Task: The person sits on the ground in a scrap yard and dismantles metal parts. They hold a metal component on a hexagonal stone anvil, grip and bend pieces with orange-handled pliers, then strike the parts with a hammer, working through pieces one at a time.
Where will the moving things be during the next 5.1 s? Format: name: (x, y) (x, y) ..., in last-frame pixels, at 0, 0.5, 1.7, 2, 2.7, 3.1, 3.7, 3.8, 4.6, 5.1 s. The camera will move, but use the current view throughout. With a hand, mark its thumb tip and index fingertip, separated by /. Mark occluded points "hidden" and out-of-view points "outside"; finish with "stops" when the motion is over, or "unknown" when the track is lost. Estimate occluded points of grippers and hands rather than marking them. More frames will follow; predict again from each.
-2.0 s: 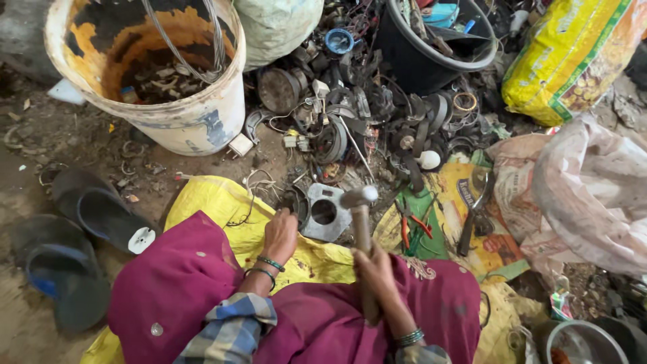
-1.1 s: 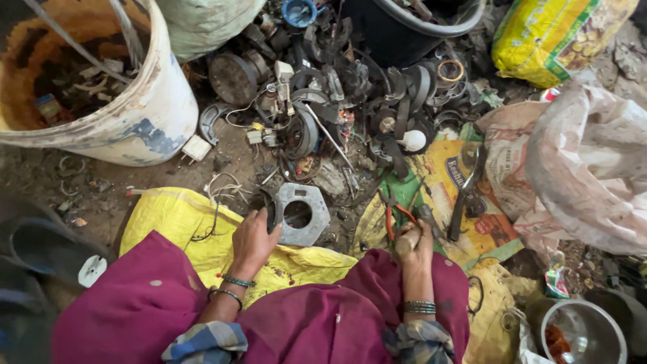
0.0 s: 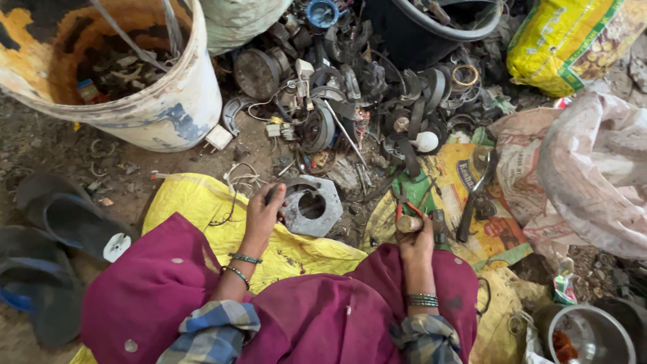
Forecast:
wooden-handled hammer: (414, 223) (465, 208) (481, 259) stops
curved metal brake shoe: (288, 186) (284, 193) (290, 202) (295, 204) (304, 201) (307, 197) (322, 194) (319, 189) (312, 187) (318, 188)
long curved machete: (475, 194) (475, 194) (475, 194) (475, 194) (471, 196) (486, 190) (452, 186) (416, 190) (338, 213) (463, 226)
left hand: (282, 188)/(287, 190) (275, 192)/(277, 196) (291, 210)/(282, 196) (297, 213)/(288, 197) (302, 211)/(296, 194) (309, 206)/(303, 190) (314, 205)/(311, 187) (312, 202)/(308, 184) (304, 201)/(304, 179) (306, 201)/(309, 181)
right hand: (429, 207)/(420, 205) (472, 208)/(455, 199) (464, 199)/(474, 203) (455, 209)/(460, 214) (450, 216)/(463, 218) (472, 208)/(486, 200) (424, 211)/(424, 213) (396, 226)/(395, 227) (330, 251)/(334, 246) (379, 240)/(382, 233)

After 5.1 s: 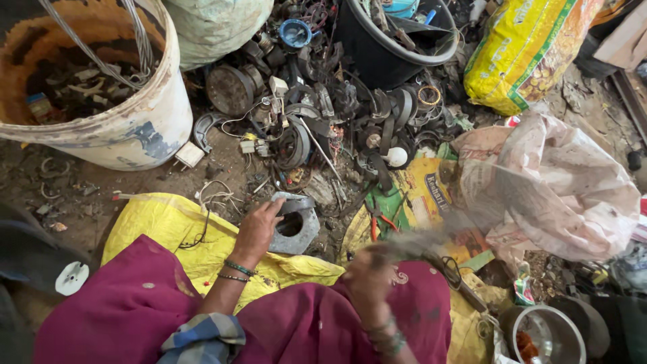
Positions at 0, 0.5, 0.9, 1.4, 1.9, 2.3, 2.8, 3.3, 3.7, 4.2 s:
curved metal brake shoe: (292, 203) (288, 204) (289, 205) (286, 206) (289, 205) (287, 205) (290, 208) (288, 211) (293, 227) (293, 226)
long curved machete: (435, 238) (501, 215) (356, 198) (315, 216) (332, 210) (508, 226) (389, 182) (343, 204) (358, 213) (519, 268)
left hand: (280, 217)/(283, 196) (279, 218)/(280, 200) (273, 220)/(278, 204) (269, 218)/(279, 201) (274, 217)/(278, 200) (276, 219)/(280, 201) (279, 222)/(282, 204) (275, 221)/(281, 209) (281, 237)/(283, 220) (284, 238)/(285, 220)
right hand: (355, 253)/(358, 246) (392, 252)/(390, 247) (347, 250)/(350, 243) (316, 263)/(322, 253) (330, 250)/(335, 248) (402, 245)/(393, 242) (366, 243)/(364, 242) (337, 260)/(342, 254) (355, 260)/(357, 255) (387, 257)/(382, 256)

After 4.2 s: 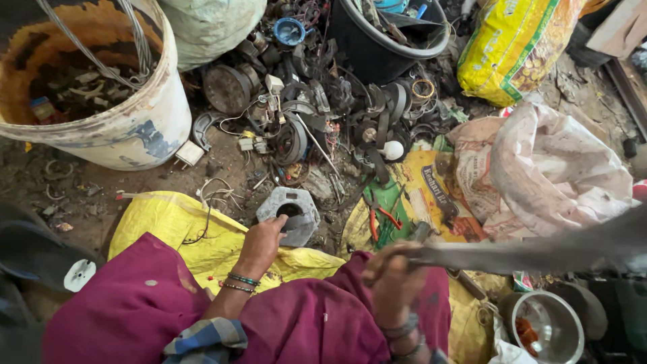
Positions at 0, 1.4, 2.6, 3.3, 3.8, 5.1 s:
curved metal brake shoe: (294, 222) (286, 196) stops
long curved machete: (516, 255) (317, 217) (319, 215) (344, 216) (320, 218) (342, 205)
left hand: (285, 235)/(286, 217) (274, 208)/(275, 193) (270, 206)/(275, 193) (272, 205)/(274, 188) (288, 211)/(286, 197) (282, 207)/(284, 192)
right hand: (386, 250)/(382, 248) (327, 258)/(328, 261) (325, 249)/(326, 248) (337, 252)/(339, 252) (332, 256)/(336, 259) (336, 243)/(338, 245)

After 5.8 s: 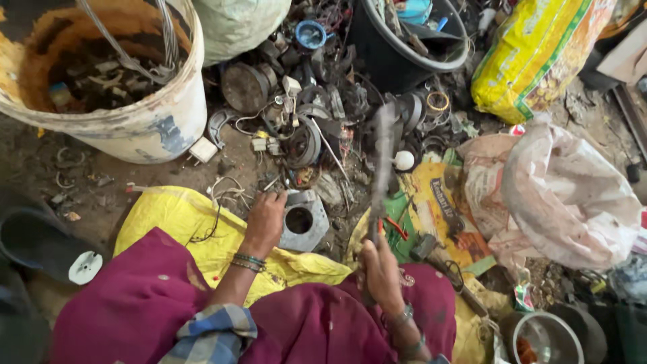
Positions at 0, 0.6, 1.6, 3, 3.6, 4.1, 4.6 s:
curved metal brake shoe: (296, 198) (297, 199) (299, 198) (293, 199) (296, 210) (299, 209) (308, 221)
long curved machete: (380, 192) (391, 187) (354, 192) (419, 203) (322, 230) (322, 220) (326, 217)
left hand: (280, 209)/(285, 195) (282, 209)/(285, 195) (283, 208)/(288, 194) (276, 208)/(280, 195) (284, 224)/(286, 206) (286, 225)/(290, 217) (299, 239)/(301, 229)
right hand: (368, 245)/(365, 250) (367, 248)/(365, 253) (346, 240)/(344, 242) (369, 250)/(358, 252) (320, 265)/(323, 274) (322, 263)/(325, 253) (326, 255)/(334, 246)

